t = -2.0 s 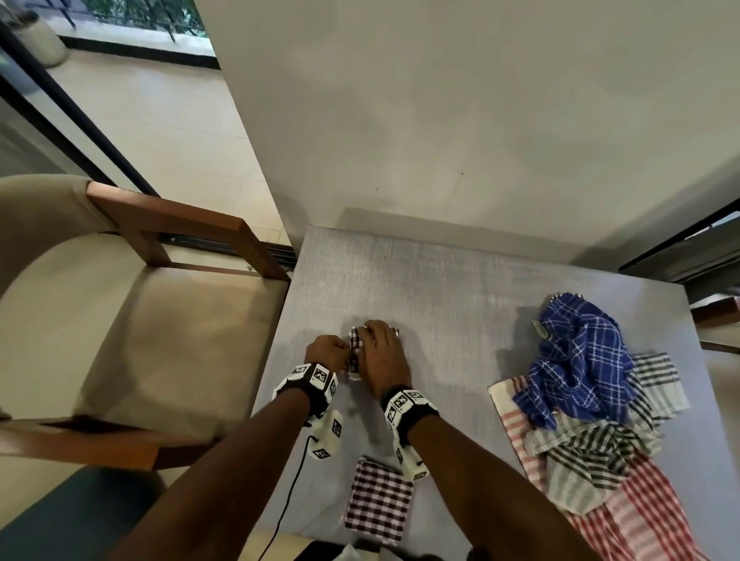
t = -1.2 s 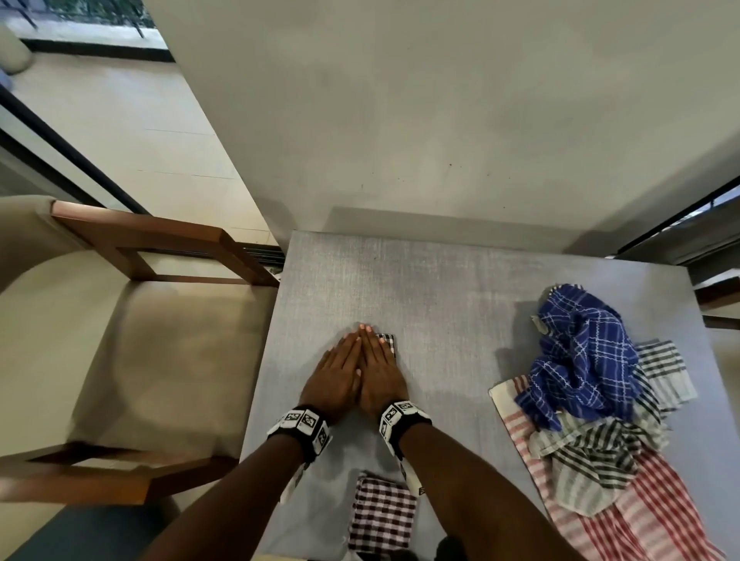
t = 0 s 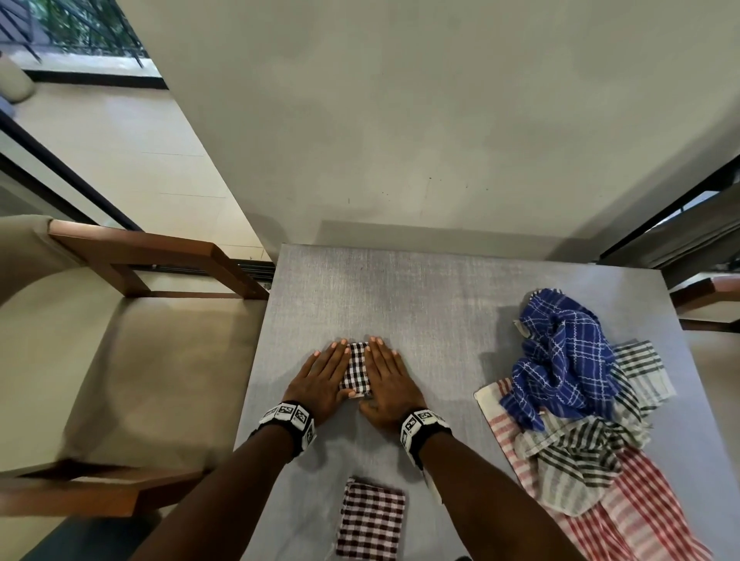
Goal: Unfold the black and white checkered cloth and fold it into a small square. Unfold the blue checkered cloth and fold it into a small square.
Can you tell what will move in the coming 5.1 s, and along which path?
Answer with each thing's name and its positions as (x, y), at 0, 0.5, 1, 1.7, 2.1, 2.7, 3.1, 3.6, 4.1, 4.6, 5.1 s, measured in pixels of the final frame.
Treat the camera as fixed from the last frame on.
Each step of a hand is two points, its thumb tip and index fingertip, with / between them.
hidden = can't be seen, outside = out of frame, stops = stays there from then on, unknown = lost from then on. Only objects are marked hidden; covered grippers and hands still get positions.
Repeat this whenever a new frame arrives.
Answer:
black and white checkered cloth: (357, 370) (357, 370) (357, 370) (355, 376) (344, 375) (308, 381) stops
blue checkered cloth: (563, 357) (563, 357) (563, 357) (563, 357) (563, 357) (563, 357) (563, 357) (563, 357) (563, 357) (553, 352) (606, 338)
left hand: (352, 384)/(341, 357) (349, 390)/(342, 356) (355, 392)/(342, 364) (338, 371)/(328, 344) (329, 370)/(320, 376) (289, 376)/(280, 385) (327, 475)/(314, 484) (338, 518)/(335, 527) (339, 514)/(334, 525) (427, 411)/(417, 430) (602, 338)/(589, 296)
right hand: (358, 396)/(368, 349) (348, 390)/(357, 350) (373, 387)/(384, 349) (381, 366)/(389, 345) (369, 358)/(378, 360) (334, 375)/(341, 367) (399, 444)/(403, 452) (394, 497)/(397, 492) (406, 484)/(411, 476) (548, 361)/(543, 338) (671, 284)/(659, 302)

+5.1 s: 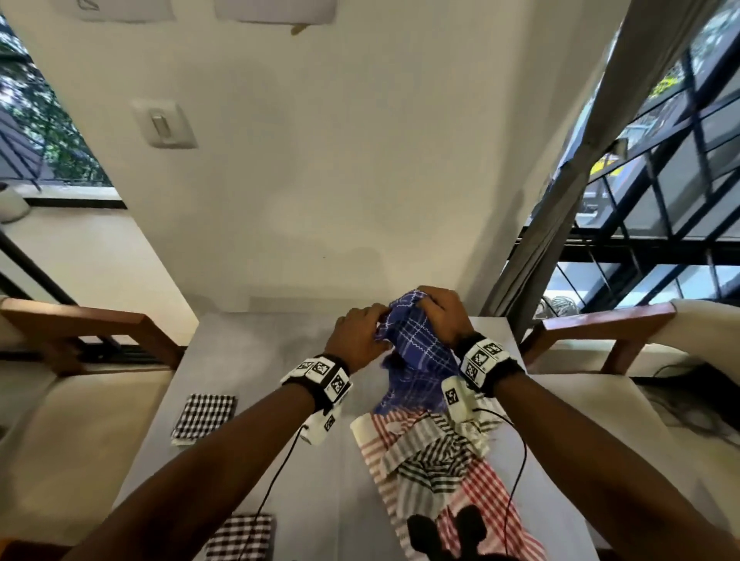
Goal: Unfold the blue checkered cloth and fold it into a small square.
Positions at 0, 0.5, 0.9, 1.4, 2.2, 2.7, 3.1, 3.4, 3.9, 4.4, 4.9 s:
blue checkered cloth: (414, 350) (373, 350) (348, 369) (334, 365) (317, 256) (316, 376) (329, 402) (342, 395) (357, 397) (354, 399) (349, 396)
dark green and white striped cloth: (434, 455) (434, 455) (434, 455) (434, 455) (434, 455) (434, 455) (434, 455) (444, 407) (470, 419) (493, 436) (485, 444)
red and white checkered cloth: (474, 503) (474, 503) (474, 503) (474, 503) (474, 503) (474, 503) (474, 503) (474, 503) (472, 532) (492, 544) (494, 528)
left hand: (392, 342)/(386, 316) (381, 316)/(370, 326) (348, 322)/(352, 309) (284, 318)/(293, 304) (192, 234)/(199, 235) (201, 435)/(208, 424) (221, 428)/(234, 421) (242, 379)/(248, 374) (265, 396)/(276, 389) (251, 387)/(258, 382) (251, 389)/(262, 386)
right hand: (417, 298)/(413, 311) (371, 354)/(383, 324) (355, 369)/(367, 350) (414, 341)/(416, 347) (448, 216)/(438, 209) (424, 418)/(417, 412) (433, 433)/(434, 424) (425, 453)/(437, 392) (470, 440)/(473, 417) (500, 459)/(506, 434) (358, 486)/(377, 446)

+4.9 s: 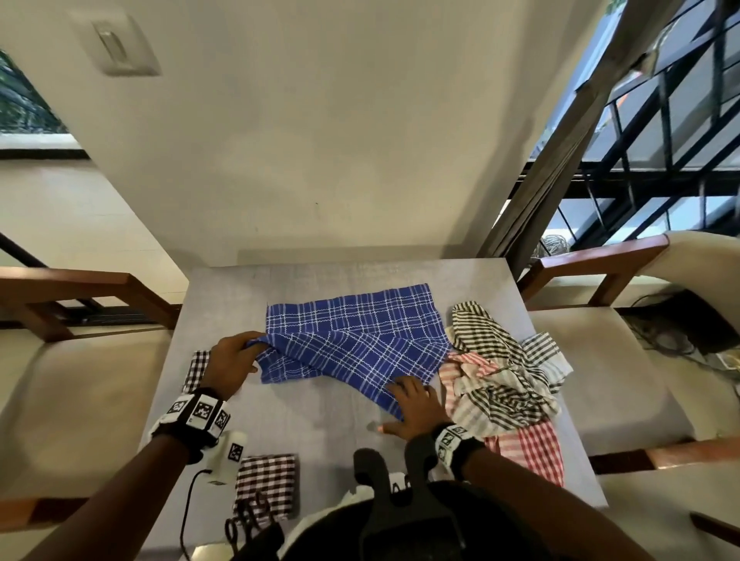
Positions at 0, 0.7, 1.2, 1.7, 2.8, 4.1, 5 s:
blue checkered cloth: (358, 341) (336, 269) (312, 232) (336, 350) (334, 319) stops
left hand: (263, 341)/(273, 337) (226, 239)/(221, 233) (193, 225)/(200, 215) (242, 416)/(251, 409) (247, 298)/(243, 297) (331, 334)/(319, 314) (307, 330)/(293, 312)
right hand: (376, 422)/(389, 385) (431, 229)/(424, 214) (461, 245)/(446, 220) (453, 397)/(435, 389) (412, 276)/(417, 273) (342, 337)/(349, 315) (345, 328)/(351, 307)

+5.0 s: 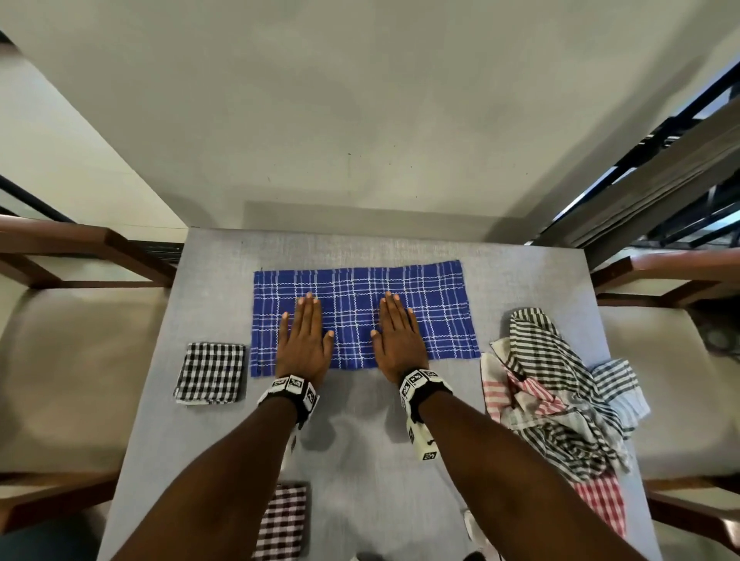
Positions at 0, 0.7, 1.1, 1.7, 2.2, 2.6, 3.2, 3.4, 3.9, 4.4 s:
blue checkered cloth: (361, 317) (361, 317) (361, 317) (361, 317) (361, 317) (361, 317) (361, 317) (361, 317) (378, 322) (359, 312)
left hand: (327, 331)/(311, 304) (343, 302)/(331, 275) (341, 301)/(331, 276) (347, 298)/(333, 272) (308, 292)/(274, 273) (363, 322)/(345, 296) (384, 314)/(360, 287) (388, 306)/(379, 286) (402, 277)/(404, 260) (466, 277)/(471, 282)
right hand: (374, 332)/(383, 302) (417, 303)/(438, 280) (373, 298)/(381, 269) (427, 292)/(444, 268) (428, 292)/(444, 267) (375, 334)/(381, 303) (452, 322)/(470, 309) (454, 331)/(478, 326) (454, 319)/(461, 325) (468, 315)/(477, 316)

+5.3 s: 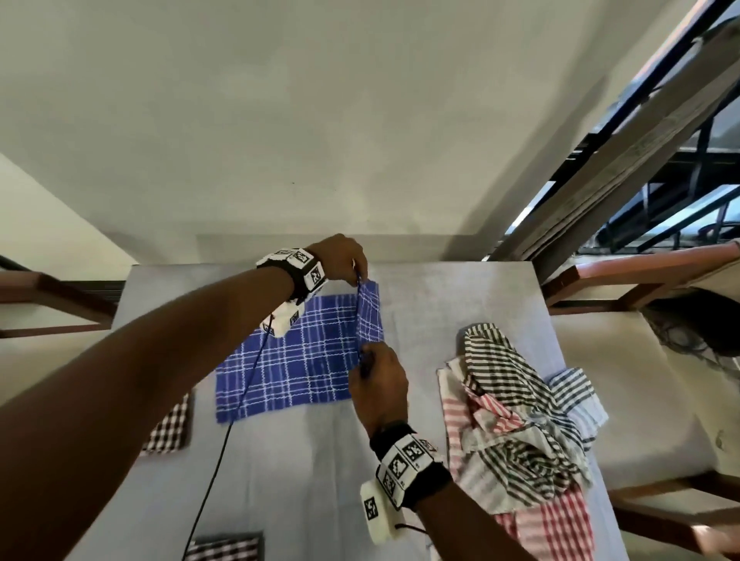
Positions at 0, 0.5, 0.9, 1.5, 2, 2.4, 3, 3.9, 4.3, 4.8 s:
blue checkered cloth: (310, 350) (280, 353) (274, 355) (272, 350) (273, 354) (307, 367) (310, 362) stops
left hand: (354, 284)/(362, 280) (259, 301)/(270, 300) (223, 314)/(235, 315) (206, 319)/(223, 319) (230, 319)/(219, 308) (268, 327)/(266, 306) (300, 354)/(290, 326) (300, 381)/(287, 350) stops
right hand: (362, 367)/(361, 352) (262, 384)/(261, 362) (232, 397)/(230, 376) (214, 403)/(217, 382) (268, 376)/(281, 348) (326, 382)/(333, 357) (343, 348)/(358, 316) (316, 395)/(330, 359) (314, 390)/(325, 351) (338, 383)/(356, 351)

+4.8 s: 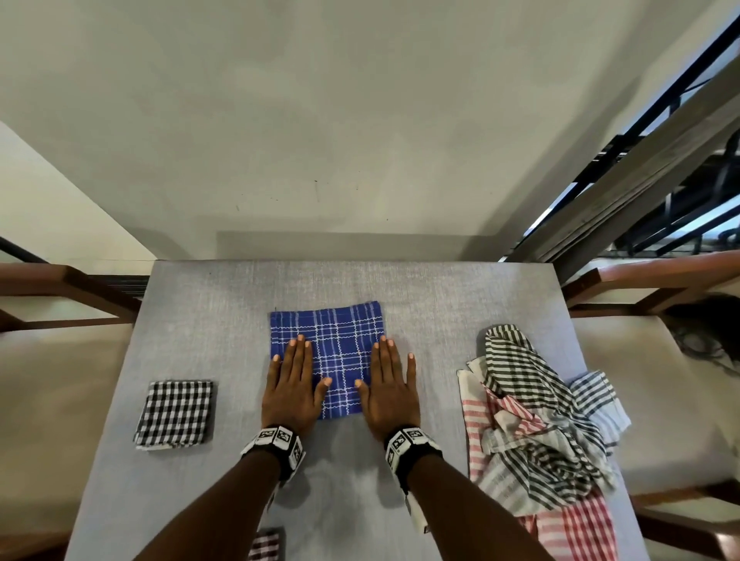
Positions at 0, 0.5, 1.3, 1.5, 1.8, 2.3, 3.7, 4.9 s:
blue checkered cloth: (332, 360) (332, 360) (332, 360) (332, 360) (334, 364) (335, 368) (334, 389) (337, 388)
left hand: (324, 378)/(305, 348) (314, 393)/(294, 364) (323, 360)/(310, 321) (309, 332)/(303, 298) (302, 324)/(304, 302) (297, 331)/(296, 324) (322, 418)/(320, 384) (321, 406)/(299, 376)
right hand: (359, 381)/(376, 350) (355, 385)/(371, 354) (365, 353)/(375, 320) (367, 319)/(367, 296) (376, 310)/(368, 300) (378, 313)/(372, 310) (349, 416)/(343, 379) (357, 405)/(380, 367)

